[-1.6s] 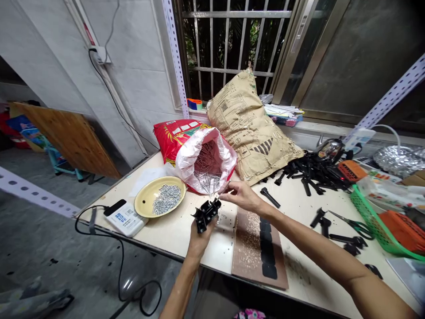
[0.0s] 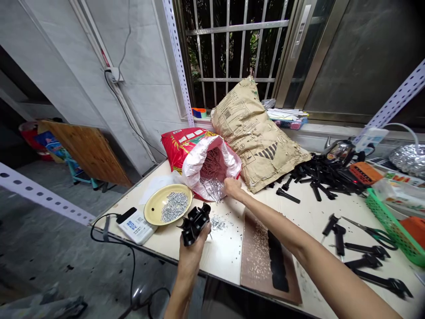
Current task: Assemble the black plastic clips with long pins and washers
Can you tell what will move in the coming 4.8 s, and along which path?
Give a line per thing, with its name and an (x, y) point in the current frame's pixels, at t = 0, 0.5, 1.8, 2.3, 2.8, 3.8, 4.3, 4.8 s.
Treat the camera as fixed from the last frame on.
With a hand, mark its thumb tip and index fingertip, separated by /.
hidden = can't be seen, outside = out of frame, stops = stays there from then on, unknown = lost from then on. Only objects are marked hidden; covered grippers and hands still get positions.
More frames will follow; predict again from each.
bunch of black plastic clips: (195, 222) (214, 227) (184, 226) (199, 215) (200, 217) (205, 218) (212, 216) (211, 218)
long metal pin: hidden hidden hidden hidden hidden hidden (221, 180) (208, 202)
left hand: (210, 225)/(204, 218) (228, 233)/(224, 223) (201, 229)/(197, 220) (214, 221)/(209, 213) (213, 223)/(207, 216) (217, 223)/(211, 213) (222, 226)/(218, 217) (219, 228)/(215, 224)
right hand: (226, 190)/(226, 189) (235, 200)/(232, 195) (224, 182)/(222, 183) (216, 184)/(215, 185) (225, 190)/(223, 190) (233, 199)/(236, 199) (223, 183)/(223, 168) (210, 201)/(210, 194)

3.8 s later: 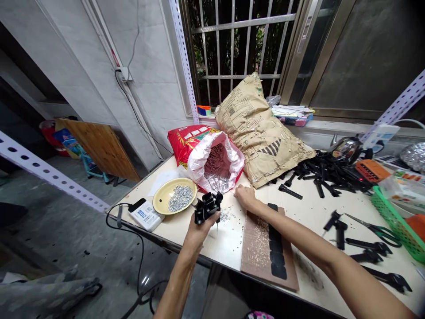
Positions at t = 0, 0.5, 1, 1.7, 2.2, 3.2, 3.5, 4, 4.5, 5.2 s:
bunch of black plastic clips: (208, 206) (215, 205) (214, 207) (202, 207) (201, 205) (206, 203) (213, 205) (218, 207) (227, 183) (245, 169)
long metal pin: hidden (223, 171) (211, 190) hidden hidden hidden hidden hidden hidden hidden
left hand: (219, 210)/(214, 203) (223, 214)/(220, 207) (221, 216)/(217, 213) (210, 213)/(206, 211) (213, 210)/(208, 204) (217, 211)/(213, 207) (223, 215)/(218, 213) (229, 216)/(225, 207) (237, 194)/(231, 184) (247, 173)/(243, 173)
right hand: (235, 192)/(238, 192) (225, 174)/(225, 160) (213, 190)/(213, 183) (217, 182)/(220, 183) (220, 181)/(219, 179) (216, 190)/(215, 190) (217, 197)/(220, 200) (215, 207)/(205, 190) (236, 184)/(225, 178) (244, 173)/(242, 169)

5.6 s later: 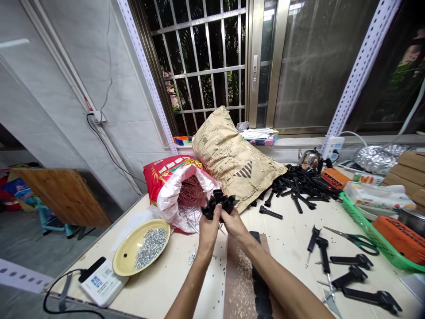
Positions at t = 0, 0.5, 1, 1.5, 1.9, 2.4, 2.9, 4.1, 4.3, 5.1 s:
bunch of black plastic clips: (218, 205) (214, 212) (222, 214) (235, 200) (249, 210) (258, 215) (254, 217) stops
black plastic clip with pin: hidden hidden hidden hidden hidden (281, 201) hidden (257, 270) (259, 269) (261, 274)
left hand: (217, 205)/(216, 201) (213, 206)/(209, 211) (221, 204)/(225, 205) (251, 200)/(246, 198) (250, 216)/(253, 202) (263, 213)/(264, 197) (269, 278)/(285, 261) (224, 266)/(224, 265) (228, 265)/(227, 264) (232, 264)/(232, 264)
right hand: (217, 209)/(213, 204) (225, 211)/(227, 212) (223, 216)/(221, 209) (244, 216)/(240, 201) (272, 212)/(267, 207) (276, 202)/(273, 204) unknown

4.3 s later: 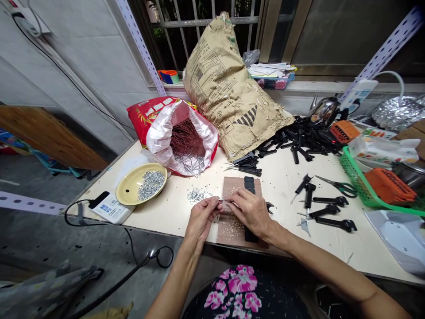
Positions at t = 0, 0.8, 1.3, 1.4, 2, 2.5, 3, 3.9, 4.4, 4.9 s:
black plastic clip with pin: (248, 204) (248, 207) (262, 200) (270, 188) (268, 200) (269, 185) (269, 205) hidden hidden (321, 200)
black plastic clip with pin: hidden hidden hidden hidden hidden hidden hidden hidden (242, 161) (238, 180)
left hand: (219, 200)/(219, 200) (224, 200)/(223, 200) (230, 199)/(229, 196) (233, 197)/(231, 194) (233, 197)/(230, 191) (234, 198)/(231, 191) (234, 198)/(232, 192) (208, 202)/(210, 196) (185, 193)/(188, 191) (193, 187)/(193, 190)
right hand: (231, 203)/(228, 202) (234, 205)/(232, 205) (247, 197)/(245, 196) (256, 186)/(253, 186) (258, 199)/(258, 205) (259, 193)/(259, 199) (258, 207)/(259, 211) (237, 165)/(238, 166) (236, 164)/(236, 164) (221, 181)/(214, 177)

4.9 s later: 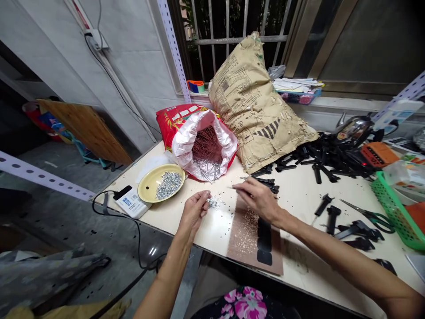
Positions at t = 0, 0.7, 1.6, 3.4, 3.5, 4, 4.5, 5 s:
black plastic clip with pin: (258, 192) (267, 207) (273, 214) hidden (291, 206) (288, 222) hidden hidden
left hand: (210, 193)/(210, 195) (239, 198)/(237, 198) (249, 204)/(247, 202) (248, 206)/(244, 199) (248, 206)/(243, 199) (248, 207)/(244, 200) (235, 204)/(233, 198) (203, 200)/(205, 198)
right hand: (240, 191)/(233, 186) (250, 204)/(244, 200) (260, 208)/(257, 208) unknown

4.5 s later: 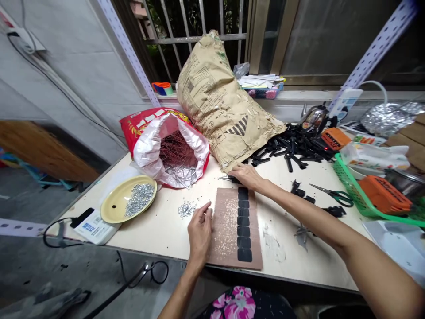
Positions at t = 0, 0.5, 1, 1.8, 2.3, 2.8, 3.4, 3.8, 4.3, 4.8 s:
black plastic clip with pin: hidden (235, 171) (243, 162) (241, 210) (242, 211) (250, 212) (257, 214) (259, 216) (261, 217) (265, 218)
left hand: (209, 209)/(208, 203) (178, 211)/(181, 207) (180, 210)/(180, 210) (193, 207)/(194, 209) (213, 206)/(212, 206) (220, 209)/(220, 211) (227, 212)/(227, 214) (229, 211)/(228, 213) (234, 212)/(232, 210) (237, 211)/(237, 206)
right hand: (235, 176)/(233, 178) (225, 173)/(226, 173) (240, 161)/(236, 159) (223, 210)/(215, 206) (224, 210)/(216, 205) (230, 213)/(229, 214) (237, 213)/(237, 215) (240, 214)/(239, 215) (242, 215)/(240, 215) (247, 212)/(244, 211)

